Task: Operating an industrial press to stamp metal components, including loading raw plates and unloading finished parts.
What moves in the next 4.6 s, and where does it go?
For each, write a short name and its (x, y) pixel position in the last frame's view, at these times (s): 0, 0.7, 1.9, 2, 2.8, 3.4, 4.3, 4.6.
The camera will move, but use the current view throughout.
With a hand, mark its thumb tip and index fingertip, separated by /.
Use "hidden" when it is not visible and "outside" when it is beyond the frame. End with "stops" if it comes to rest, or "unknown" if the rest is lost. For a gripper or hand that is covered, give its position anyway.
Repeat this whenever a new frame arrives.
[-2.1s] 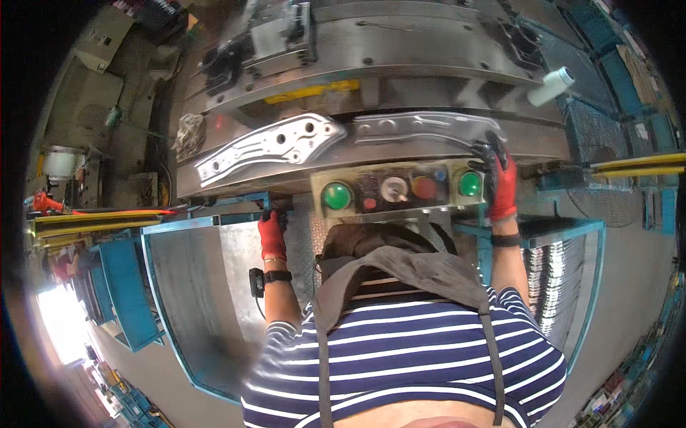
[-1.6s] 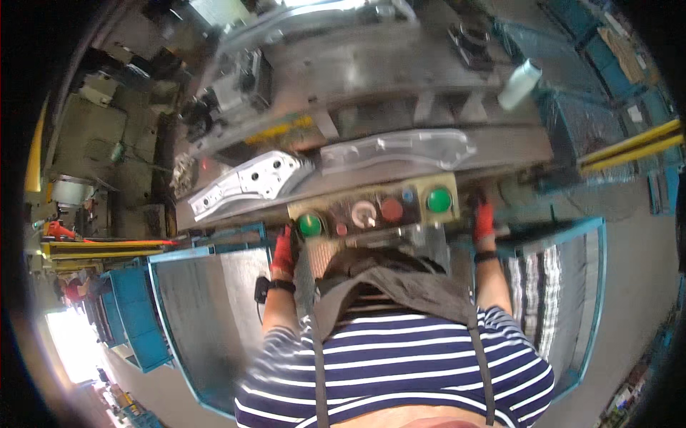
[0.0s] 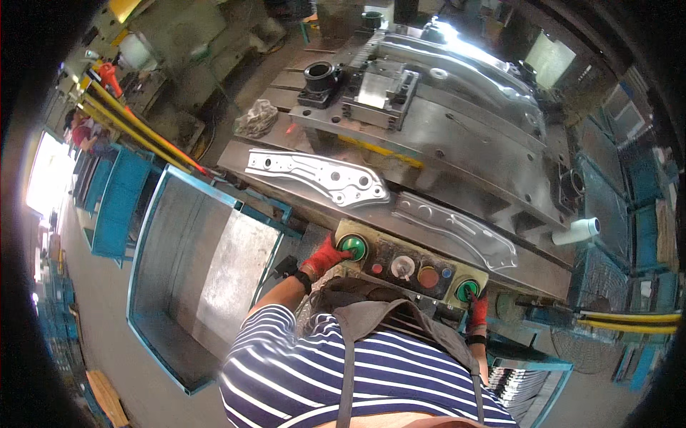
right hand: (468, 290)/(478, 283) (464, 291)/(478, 283) (463, 292)/(475, 284) (463, 292)/(475, 284) (461, 290)/(477, 287) (461, 287)/(474, 284) (455, 243)/(463, 209) (454, 255)/(469, 219)

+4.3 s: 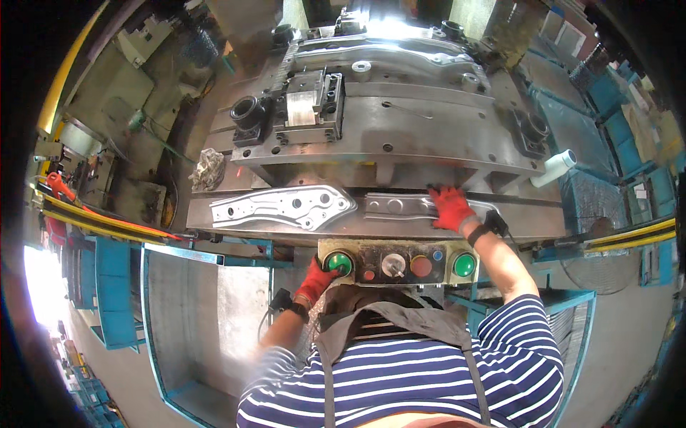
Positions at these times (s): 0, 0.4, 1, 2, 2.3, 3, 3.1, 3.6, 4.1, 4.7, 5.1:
raw curved metal plate: (429, 208) (430, 213) (500, 168) (493, 141) (495, 138) (531, 203) (528, 218) (512, 217) (501, 206) stops
stamped curved metal plate with holes: (391, 53) (391, 53) (391, 53) (387, 48) (387, 44) (400, 56) (390, 81) (317, 170) (291, 178) (279, 176) (275, 183)
left hand: (339, 271)/(324, 254) (337, 274)/(318, 254) (488, 261)/(486, 183) (410, 43)/(424, 44) (406, 39)/(416, 41) (421, 74)/(432, 70) (427, 119)/(432, 111) (386, 227)/(367, 199) (368, 256)/(351, 211) (345, 251)/(329, 211) (332, 246)/(325, 219)
right hand: (436, 223)/(432, 188) (438, 237)/(441, 197) (504, 130)/(489, 126) (493, 122)/(485, 115) (499, 129)/(498, 112) (531, 215)/(533, 197) (533, 223)/(531, 205) (515, 219)/(505, 212) (507, 210)/(497, 197) stops

